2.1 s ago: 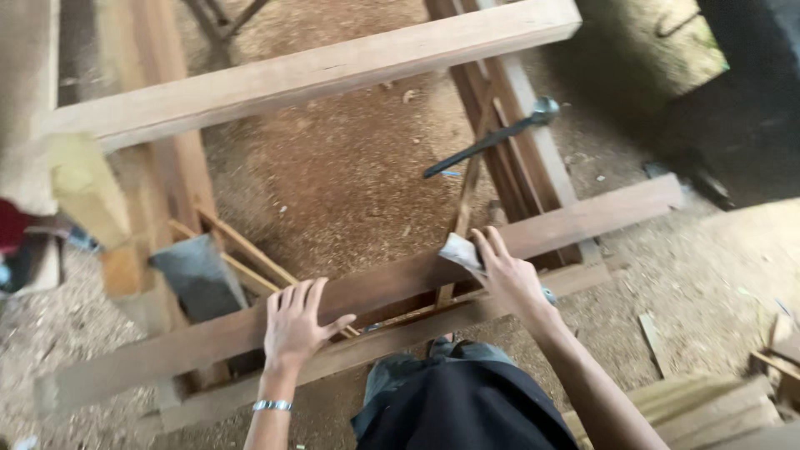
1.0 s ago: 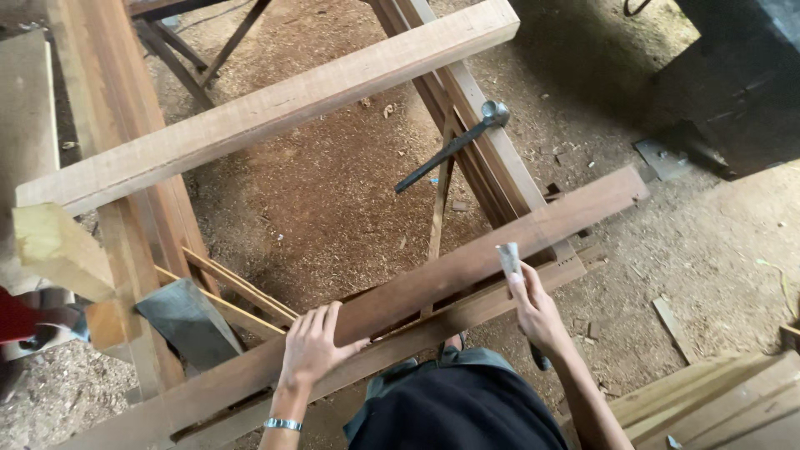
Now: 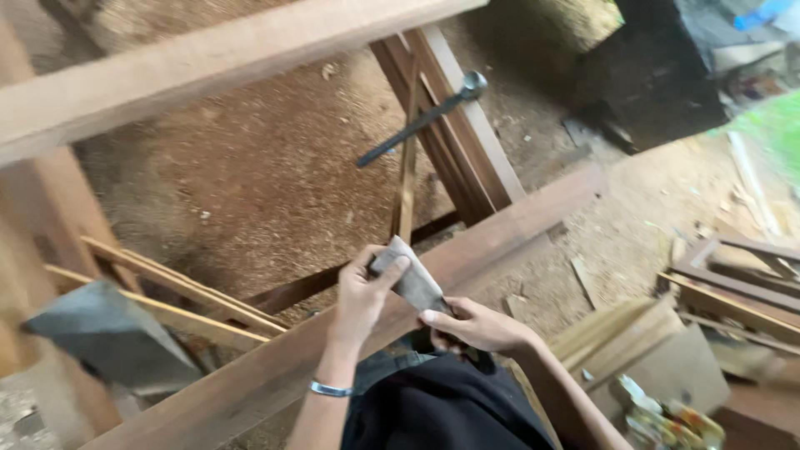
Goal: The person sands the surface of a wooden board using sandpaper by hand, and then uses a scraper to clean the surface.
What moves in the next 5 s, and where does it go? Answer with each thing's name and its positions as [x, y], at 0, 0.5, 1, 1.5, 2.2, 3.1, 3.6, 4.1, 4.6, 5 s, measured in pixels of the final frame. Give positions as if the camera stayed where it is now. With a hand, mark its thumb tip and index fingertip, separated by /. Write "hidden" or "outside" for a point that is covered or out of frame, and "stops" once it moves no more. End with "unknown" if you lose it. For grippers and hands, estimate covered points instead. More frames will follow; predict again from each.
folded grey sandpaper: [409, 274] [430, 258] [429, 214] [486, 261] [489, 249] [491, 245] [490, 246] [485, 241] stops
rusty metal scraper with dark handle: [444, 312] [483, 294] [638, 272] [686, 238] [613, 226] [686, 171] [611, 209] [595, 206] [597, 220] [579, 204]
left hand: [414, 263]/[413, 257] [415, 248]/[414, 242] [420, 206]/[407, 201] [474, 241]/[463, 249] [478, 237]/[469, 245] [481, 236]/[470, 244] [477, 235]/[465, 244] [471, 230]/[459, 236] stops
right hand: [444, 303]/[444, 327] [511, 304]/[510, 315] [636, 270]/[615, 266] [677, 234]/[662, 245] [649, 220]/[637, 238] [694, 185]/[679, 195] [628, 213]/[615, 228] [600, 207]/[596, 230] [591, 218]/[591, 239] [582, 214]/[584, 235]

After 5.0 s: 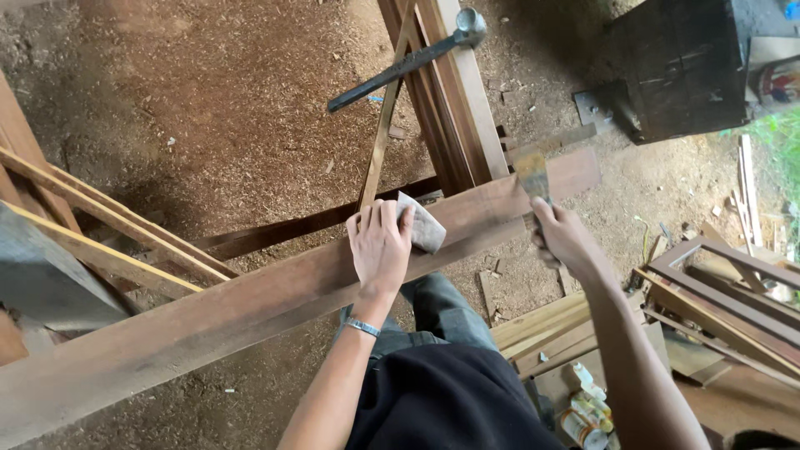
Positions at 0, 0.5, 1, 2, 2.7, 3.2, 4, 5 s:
right hand: [539, 210]/[537, 233] [538, 203]/[530, 224] [542, 212]/[539, 233] [537, 211]/[526, 229] [527, 197]/[522, 216] [535, 191]/[527, 213] [531, 209]/[530, 232] [529, 205]/[529, 227]

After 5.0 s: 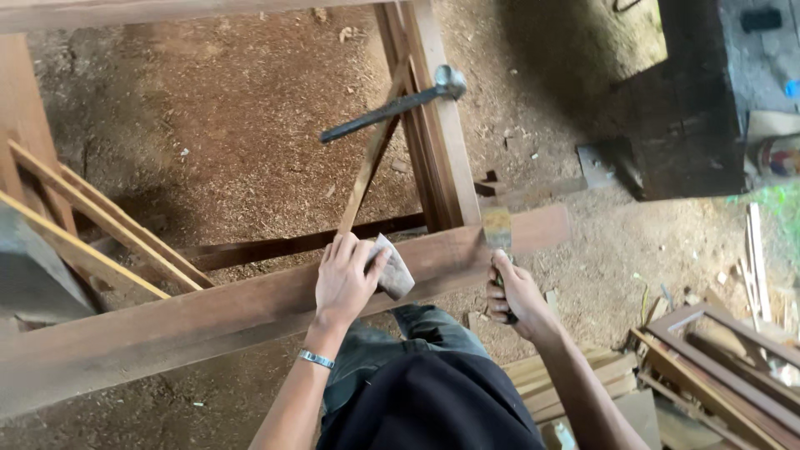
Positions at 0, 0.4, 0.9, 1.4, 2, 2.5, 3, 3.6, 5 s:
rusty metal scraper with dark handle: [500, 255] [495, 248] [495, 249] [494, 247] [503, 245] [510, 247] [518, 236] [503, 250] [485, 236]
right hand: [498, 252]/[496, 274] [505, 244]/[494, 265] [499, 249]/[493, 272] [492, 243]/[485, 264] [508, 245]/[505, 275] [518, 244]/[513, 269] [519, 250]/[525, 276] [507, 244]/[502, 269] [483, 260]/[487, 273]

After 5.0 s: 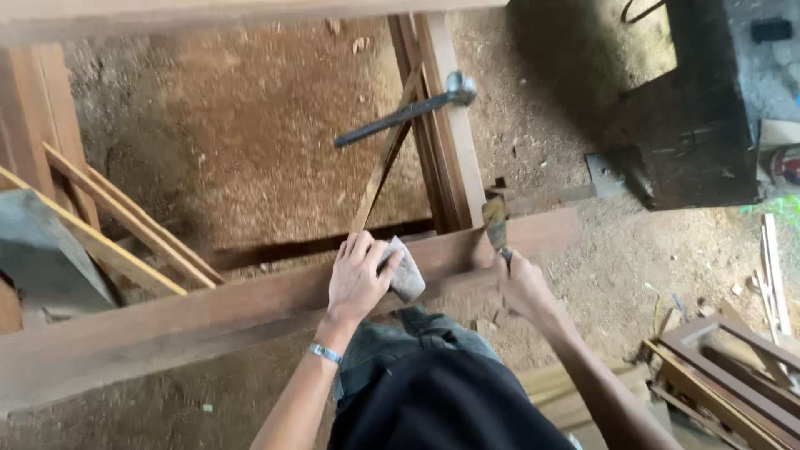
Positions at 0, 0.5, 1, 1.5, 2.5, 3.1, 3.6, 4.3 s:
rusty metal scraper with dark handle: [500, 244] [531, 245] [488, 206] [475, 210] [626, 203] [488, 219] [492, 224] [533, 208]
right hand: [498, 268]/[502, 281] [510, 249]/[509, 264] [488, 231]/[497, 235] [486, 226]/[497, 230] [590, 222]/[590, 230] [494, 245]/[498, 239] [490, 227]/[494, 225] [504, 226]/[504, 224]

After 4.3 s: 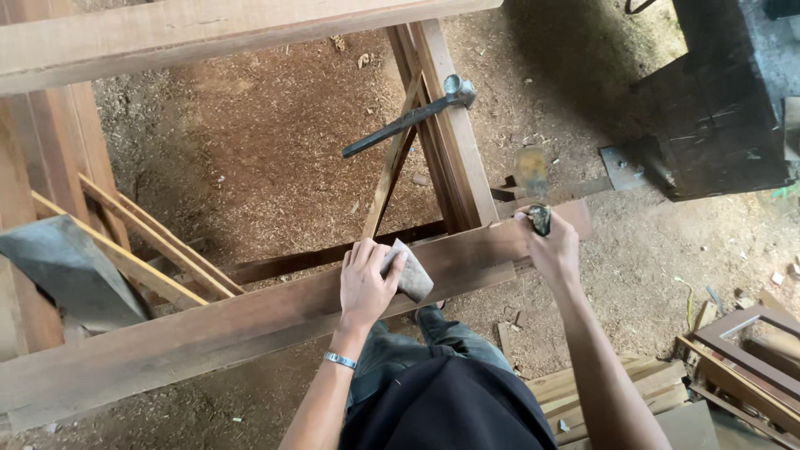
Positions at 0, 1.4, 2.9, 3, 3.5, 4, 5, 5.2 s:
rusty metal scraper with dark handle: [535, 200] [514, 191] [617, 243] [595, 245] [505, 257] [503, 247] [519, 243] [475, 235]
right hand: [507, 220]/[508, 218] [502, 215]/[515, 226] [599, 248]/[569, 257] [569, 250]/[547, 257] [524, 260]/[516, 271] [517, 263]/[520, 257] [508, 252]/[522, 261] [492, 256]/[503, 261]

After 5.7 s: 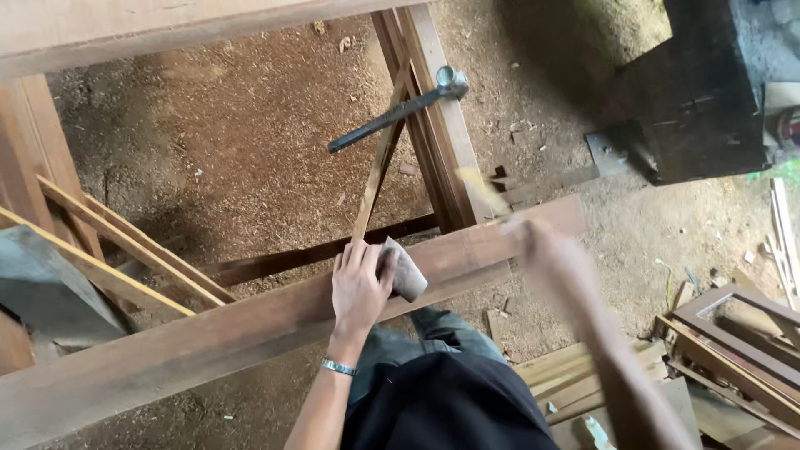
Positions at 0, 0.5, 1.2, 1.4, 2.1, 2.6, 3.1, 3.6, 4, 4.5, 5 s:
rusty metal scraper with dark handle: [502, 212] [492, 212] [485, 232] [529, 207] [512, 226] [494, 221] [503, 228] [492, 234] [500, 236] [501, 224] [506, 224]
right hand: [517, 236]/[523, 246] [502, 231]/[507, 243] [507, 232]/[521, 238] [522, 219]/[536, 237] [519, 221]/[532, 246] [516, 222]/[534, 236] [510, 229]/[520, 251] [509, 228]/[527, 251] [523, 237]/[539, 245] [529, 230]/[541, 232] [528, 216]/[546, 241]

